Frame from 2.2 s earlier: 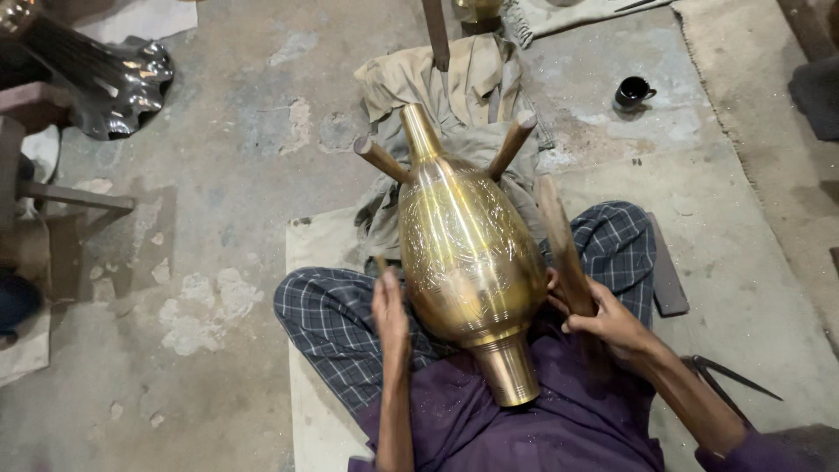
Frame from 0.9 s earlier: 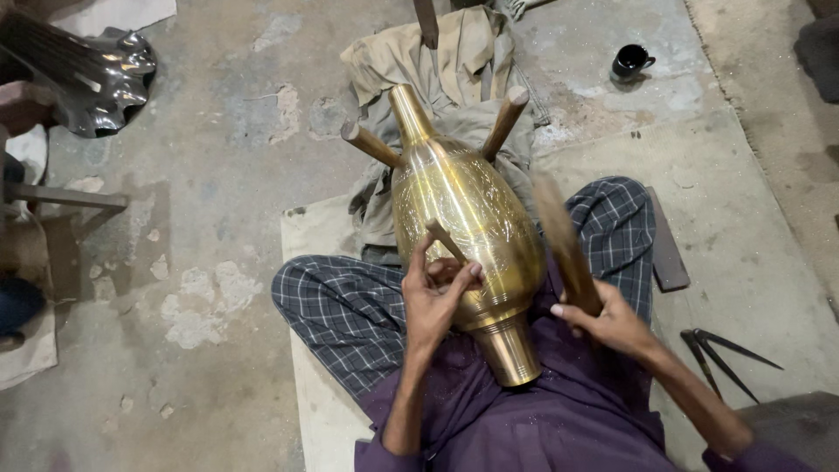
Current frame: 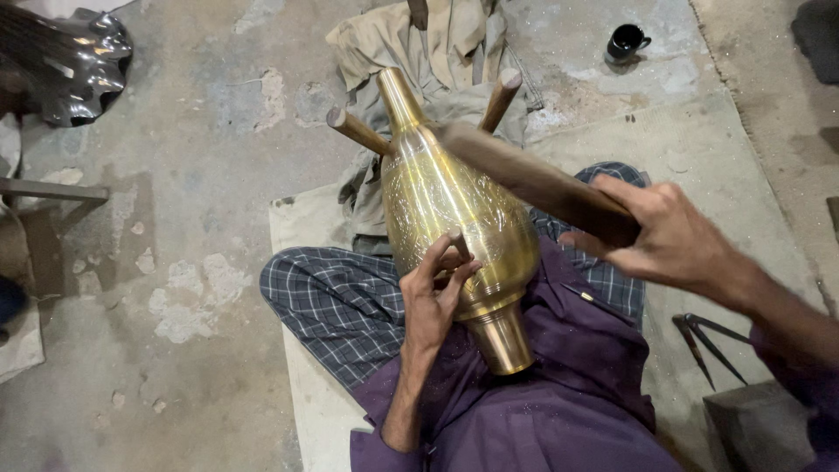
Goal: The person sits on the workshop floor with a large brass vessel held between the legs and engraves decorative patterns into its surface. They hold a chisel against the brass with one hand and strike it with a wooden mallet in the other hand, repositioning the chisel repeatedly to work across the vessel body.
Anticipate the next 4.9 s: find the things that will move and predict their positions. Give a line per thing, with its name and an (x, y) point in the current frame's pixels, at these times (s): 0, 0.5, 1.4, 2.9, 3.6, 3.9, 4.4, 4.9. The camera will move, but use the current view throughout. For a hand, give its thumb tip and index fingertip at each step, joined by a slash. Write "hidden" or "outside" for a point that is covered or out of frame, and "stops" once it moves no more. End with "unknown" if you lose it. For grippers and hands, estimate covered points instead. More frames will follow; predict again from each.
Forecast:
wooden mallet stick: (566, 197) (565, 194) (597, 220) (619, 234) (619, 237) (629, 233) (618, 229) (621, 191)
small metal chisel: (463, 253) (475, 247) (493, 245) (505, 258) (487, 256) (475, 256) (485, 244) (485, 246)
left hand: (475, 260)/(457, 222) (477, 264)/(470, 226) (484, 270)/(490, 226) (488, 282)/(506, 245) (483, 276)/(479, 243) (476, 266)/(471, 233) stops
right hand: (569, 248)/(580, 219) (607, 224)/(593, 191) (620, 239)/(610, 205) (615, 260)/(610, 217) (642, 255)/(625, 218) (668, 254)/(639, 210) (641, 262)/(595, 209) (645, 222)/(622, 159)

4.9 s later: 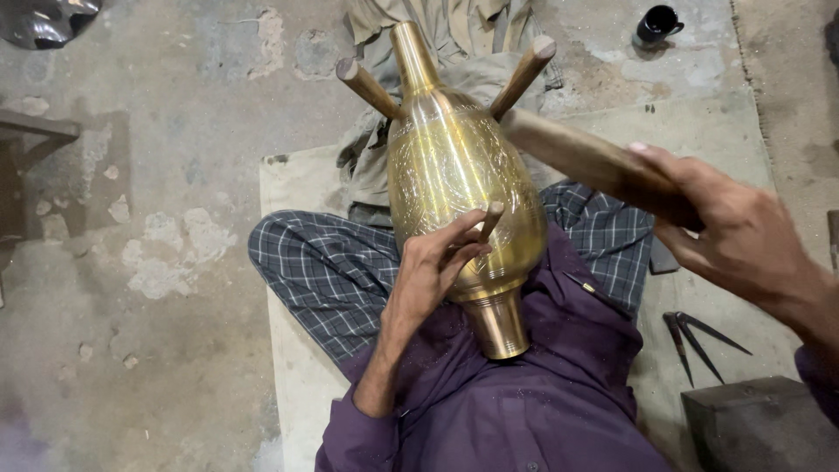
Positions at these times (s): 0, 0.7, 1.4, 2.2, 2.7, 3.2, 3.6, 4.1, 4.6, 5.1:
wooden mallet stick: (636, 184) (628, 182) (608, 173) (610, 209) (622, 219) (596, 240) (578, 237) (601, 231) (641, 208) (621, 204)
small metal chisel: (488, 227) (477, 229) (458, 240) (465, 249) (417, 200) (457, 181) (446, 173) (499, 185) (507, 190) (513, 191)
left hand: (478, 249)/(480, 207) (477, 249)/(471, 213) (468, 255)/(441, 219) (474, 262)/(463, 237) (429, 222)/(405, 180) (463, 210)/(453, 166) (456, 204)/(442, 159) (489, 218)/(497, 173) (495, 219)/(506, 175) (498, 220)/(514, 176)
right hand: (654, 218)/(642, 149) (639, 219)/(626, 149) (605, 185)/(568, 143) (629, 222)/(585, 188) (606, 268)/(624, 197) (574, 293)/(589, 241) (552, 291)/(569, 247) (588, 279)/(601, 234) (622, 250)/(646, 199) (622, 251)/(630, 183)

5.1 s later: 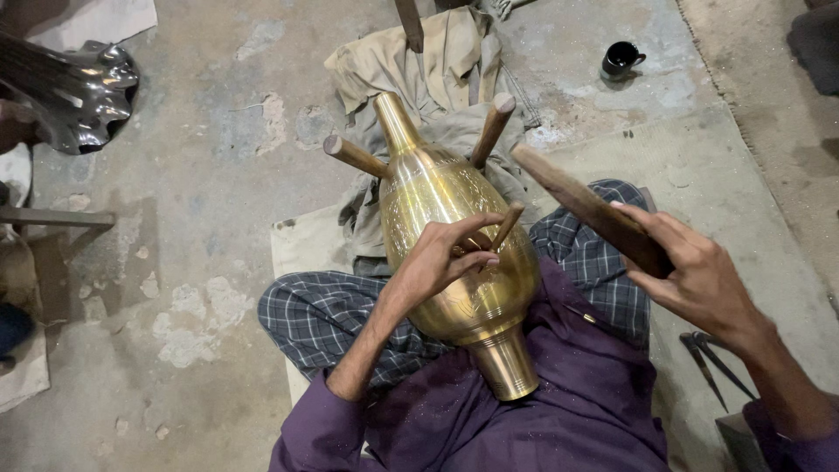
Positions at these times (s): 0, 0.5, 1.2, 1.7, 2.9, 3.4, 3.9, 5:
wooden mallet stick: (615, 228) (623, 238) (624, 243) (622, 251) (645, 251) (647, 241) (651, 248) (640, 251)
small metal chisel: (505, 229) (512, 235) (511, 236) (508, 238) (512, 243) (512, 245) stops
left hand: (494, 258)/(504, 214) (501, 262)/(511, 219) (498, 263)/(510, 221) (496, 264)/(507, 221) (495, 270)/(509, 230) (493, 270)/(510, 230) (492, 276)/(508, 234) (491, 278)/(508, 236)
right hand: (625, 274)/(620, 208) (637, 270)/(632, 210) (640, 275)/(627, 214) (638, 282)/(620, 222) (642, 274)/(645, 207) (637, 273)/(649, 203) (639, 275)/(643, 212) (655, 275)/(641, 224)

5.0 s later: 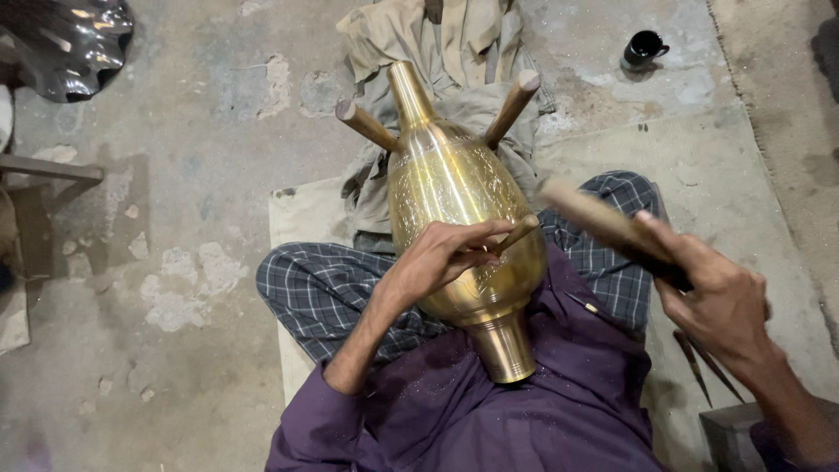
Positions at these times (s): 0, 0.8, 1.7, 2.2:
wooden mallet stick: (642, 246) (658, 254) (657, 246) (659, 246)
left hand: (494, 263)/(515, 221) (490, 269)/(514, 231) (487, 270)/(503, 232) (485, 272)/(501, 232)
right hand: (655, 271)/(647, 219) (651, 285)/(659, 224) (655, 266)/(662, 210) (651, 272)/(661, 208)

